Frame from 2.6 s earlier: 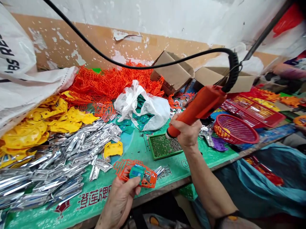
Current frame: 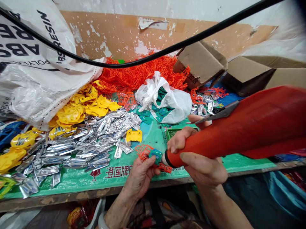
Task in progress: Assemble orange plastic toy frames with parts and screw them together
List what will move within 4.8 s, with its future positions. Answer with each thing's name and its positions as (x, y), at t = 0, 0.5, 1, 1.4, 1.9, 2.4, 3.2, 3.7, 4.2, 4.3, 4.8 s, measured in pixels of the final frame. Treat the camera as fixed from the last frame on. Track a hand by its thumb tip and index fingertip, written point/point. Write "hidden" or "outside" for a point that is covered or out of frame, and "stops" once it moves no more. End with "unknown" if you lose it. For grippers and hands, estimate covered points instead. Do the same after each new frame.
orange electric screwdriver: (241, 130) (249, 143) (247, 100) (266, 55) stops
orange toy frame with teal window: (154, 158) (153, 158) (147, 157) (142, 154) (142, 156) (145, 162) (147, 161) (152, 162) (154, 152) (155, 150) (162, 156)
silver side panel: (178, 164) (178, 164) (178, 164) (178, 164) (172, 165) (171, 162) (177, 164) (168, 167) (160, 164) (161, 163) hidden
left hand: (157, 155)/(156, 152) (158, 156)/(157, 155) (149, 157)/(147, 151) (142, 153)/(140, 149) (142, 159)/(141, 151) (143, 155)/(143, 148) (151, 158)/(147, 149) (155, 158)/(157, 155) (158, 160)/(164, 160) (159, 162)/(165, 162) (161, 173)/(173, 169)
right hand: (179, 153)/(191, 124) (176, 160)/(189, 130) (198, 117)/(205, 116) (181, 162)/(180, 152) (171, 169)/(174, 165) (177, 172)/(171, 160) (176, 171)/(178, 161) (167, 162)/(168, 157) (161, 160)/(161, 158) (162, 162)/(163, 161) (170, 172)/(172, 172)

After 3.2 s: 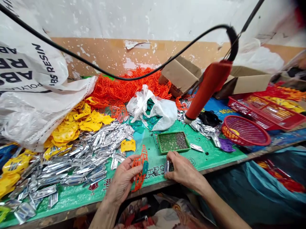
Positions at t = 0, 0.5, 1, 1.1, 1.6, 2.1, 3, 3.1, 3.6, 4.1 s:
orange toy frame with teal window: (141, 168) (146, 168) (147, 159) (147, 157) (153, 161) stops
silver side panel: (168, 167) (157, 170) (151, 168) (152, 167) hidden hidden (151, 167) (151, 167) (151, 168) (153, 169)
left hand: (144, 165)/(141, 157) (148, 164)/(150, 161) (150, 165)/(156, 165) (151, 167)/(157, 166) (153, 177)/(162, 171) (151, 175)/(161, 170) (141, 170)/(145, 169) (142, 170)/(147, 169) (143, 170)/(150, 171) (145, 169)/(151, 169)
right hand: (169, 174)/(169, 164) (157, 166)/(159, 162) (153, 165)/(153, 164) (154, 167)/(154, 166) (161, 174)/(162, 174) (160, 173)/(160, 172) (159, 169)/(156, 165) (160, 169)/(157, 165) stops

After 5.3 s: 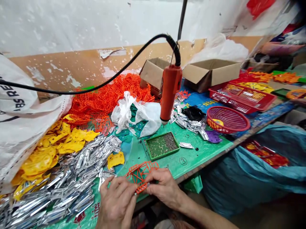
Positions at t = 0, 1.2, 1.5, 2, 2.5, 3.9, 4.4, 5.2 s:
orange electric screwdriver: (169, 92) (169, 92) (162, 87) (169, 116) (169, 118) (162, 125) (158, 130) (161, 132)
orange toy frame with teal window: (141, 174) (138, 183) stops
silver side panel: hidden (139, 176) (137, 175) (139, 173) (139, 172) stops
left hand: (132, 191)/(140, 190) (141, 177)/(144, 176) (140, 175)/(142, 171) (142, 174)/(143, 171) (142, 173)/(144, 170) (144, 171)/(147, 166) (144, 172)/(147, 167) (145, 171)/(148, 169)

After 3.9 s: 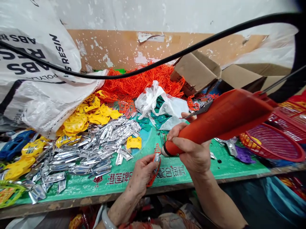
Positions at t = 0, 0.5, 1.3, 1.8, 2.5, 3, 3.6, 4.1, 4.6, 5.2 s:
orange electric screwdriver: (218, 122) (209, 125) (210, 129) (206, 129) (239, 122) (226, 123) (220, 124) (218, 125) (220, 124) (197, 127)
silver side panel: (156, 158) (157, 158) (158, 159) (158, 160) (156, 158) (150, 157) (152, 156) stops
left hand: (163, 161)/(164, 157) (163, 162)/(164, 159) (163, 161)/(165, 161) (164, 162)/(163, 163) (161, 160)/(161, 157) (157, 158)/(153, 161) (159, 156)/(153, 161) (157, 154)/(154, 157) (157, 156)/(154, 159) (157, 157)/(153, 159)
right hand: (174, 138)/(184, 122) (168, 141)/(178, 127) (164, 146)/(176, 123) (162, 148)/(170, 140) (187, 139)/(194, 119) (192, 134)/(196, 134) (188, 135)/(192, 136) (188, 135)/(192, 134) (178, 145)/(185, 130) (159, 151)/(165, 147)

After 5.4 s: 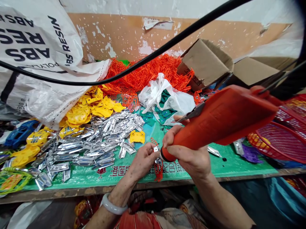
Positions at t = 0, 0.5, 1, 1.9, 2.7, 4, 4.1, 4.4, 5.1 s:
orange electric screwdriver: (218, 122) (218, 133) (231, 146) (235, 83) stops
orange toy frame with teal window: (158, 163) hidden hidden (142, 173) (123, 171) (136, 161) (136, 164) (134, 165) (145, 152)
silver side panel: hidden hidden hidden hidden (129, 146) (143, 150) (141, 152) (137, 155) (148, 156)
right hand: (166, 147)/(171, 143) (159, 152)/(166, 151) (162, 157)/(169, 157) (180, 128)/(212, 109) (132, 151)/(135, 153) (145, 153)/(142, 155) (143, 156)/(138, 155) (142, 160)/(135, 154) (152, 162)/(150, 160)

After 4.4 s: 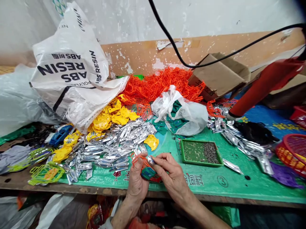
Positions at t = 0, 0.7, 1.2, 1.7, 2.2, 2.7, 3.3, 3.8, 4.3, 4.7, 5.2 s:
orange electric screwdriver: (263, 87) (263, 87) (263, 87) (263, 87) (263, 87) (263, 87) (263, 87) (263, 87) (263, 87) (242, 94) (240, 126)
orange toy frame with teal window: (148, 170) (157, 158) (162, 162) (166, 165) (164, 165) (169, 163) (168, 163) (166, 174) (175, 172) (173, 170) (175, 171)
silver side panel: (151, 160) (160, 163) (168, 173) (171, 176) hidden hidden hidden hidden (173, 170) (172, 168) (174, 170)
left hand: (142, 157)/(144, 156) (154, 167)/(147, 151) (162, 177)/(168, 170) (162, 182)/(168, 174) (165, 179)/(169, 178) (160, 174)/(164, 172) (159, 175)/(165, 174) (169, 185)/(173, 190) (174, 173)/(178, 171) stops
right hand: (155, 166)/(148, 159) (164, 169)/(163, 167) (172, 177)/(172, 177) (175, 180)/(174, 182) (172, 179)/(170, 176) (178, 177)/(174, 173) (176, 176)/(172, 173) (167, 184)/(174, 186) (221, 151)/(230, 139) (223, 103)/(223, 91) (208, 132)/(212, 129)

